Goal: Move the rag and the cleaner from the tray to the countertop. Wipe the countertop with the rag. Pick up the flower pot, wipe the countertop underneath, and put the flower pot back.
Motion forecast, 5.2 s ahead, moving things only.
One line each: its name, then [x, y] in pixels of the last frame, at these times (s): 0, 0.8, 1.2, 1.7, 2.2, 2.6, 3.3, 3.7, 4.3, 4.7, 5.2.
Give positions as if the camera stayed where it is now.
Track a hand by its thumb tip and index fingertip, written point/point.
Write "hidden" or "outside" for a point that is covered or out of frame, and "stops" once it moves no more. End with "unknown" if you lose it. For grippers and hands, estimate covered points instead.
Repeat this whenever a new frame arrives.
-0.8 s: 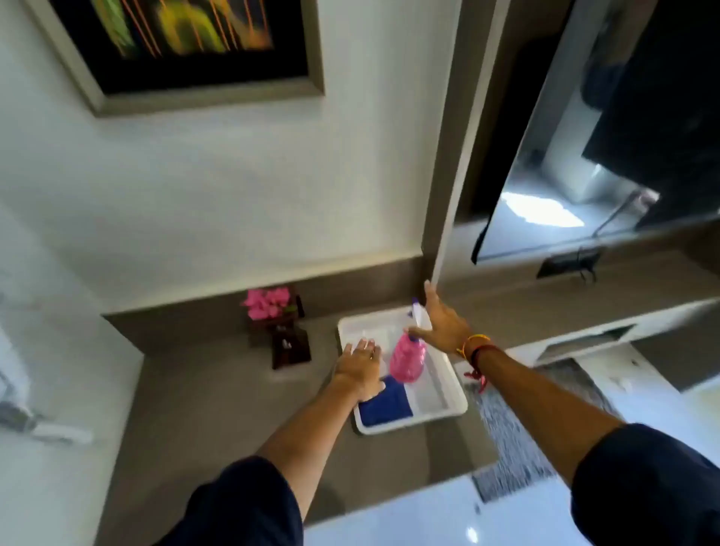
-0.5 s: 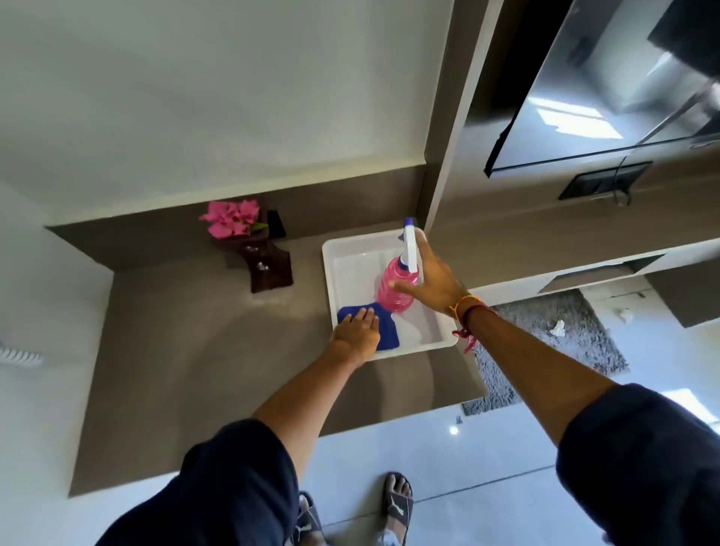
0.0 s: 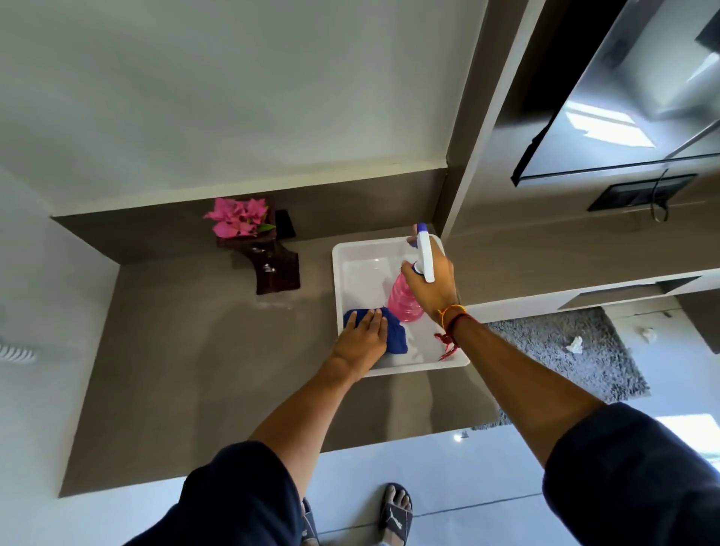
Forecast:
blue rag: [377, 330] [211, 324] [198, 336] [270, 307] [297, 305] [280, 308] [231, 298] [211, 273] [255, 265] [248, 289] [248, 276]
pink spray bottle: [409, 290] [299, 370] [289, 395] [369, 302] [402, 290] [408, 296] [405, 303] stops
dark vase with pink flowers: [264, 252] [264, 252] [264, 252] [264, 252] [264, 252] [264, 252] [264, 252] [266, 243] [266, 239] [261, 240] [260, 237]
left hand: [367, 344]/[379, 312] [214, 341]/[217, 298] [206, 356]/[210, 312] [264, 321]/[274, 279] [289, 323]/[298, 282] [275, 326]/[279, 282] [235, 318]/[227, 297] [230, 289]/[212, 277] [285, 284]/[258, 264] [266, 297]/[249, 279] [273, 283]/[247, 272]
right hand: [404, 264]/[413, 240] [274, 316]/[274, 304] [249, 334]/[249, 334] [346, 267]/[358, 241] [384, 246]/[409, 224] [368, 296]/[421, 306] [261, 239]/[256, 192] [260, 245]/[276, 208] [260, 246]/[272, 212] stops

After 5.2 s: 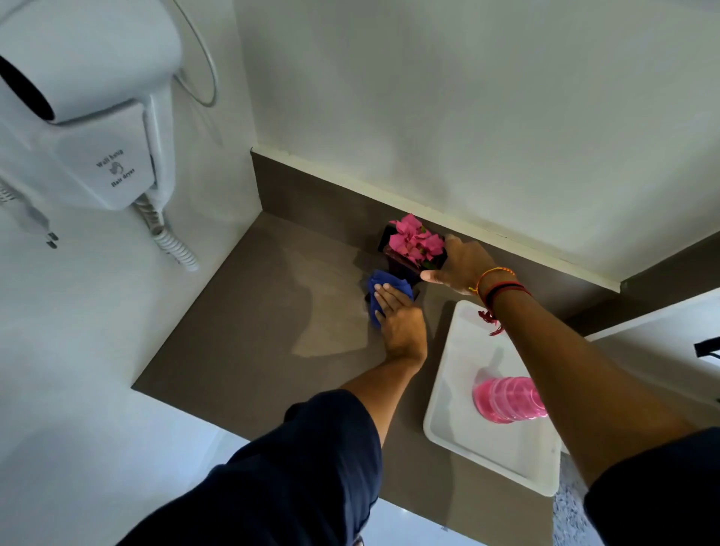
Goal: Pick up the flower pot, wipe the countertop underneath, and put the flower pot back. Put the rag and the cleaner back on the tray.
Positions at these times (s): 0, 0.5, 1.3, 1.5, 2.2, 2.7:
blue rag: [388, 294] [386, 323] [364, 307] [355, 311] [467, 381] [470, 430]
dark vase with pink flowers: [406, 260] [405, 266] [405, 269] [403, 271] stops
left hand: [400, 309]/[381, 286] [400, 348]/[400, 324] [366, 322]/[368, 299] [362, 326]/[368, 305] [463, 409]/[488, 384] [469, 417]/[474, 406]
right hand: [420, 276]/[443, 253] [421, 277]/[448, 250] [423, 275]/[448, 250] [422, 272]/[456, 236] [497, 435]/[498, 400] [480, 454]/[475, 441]

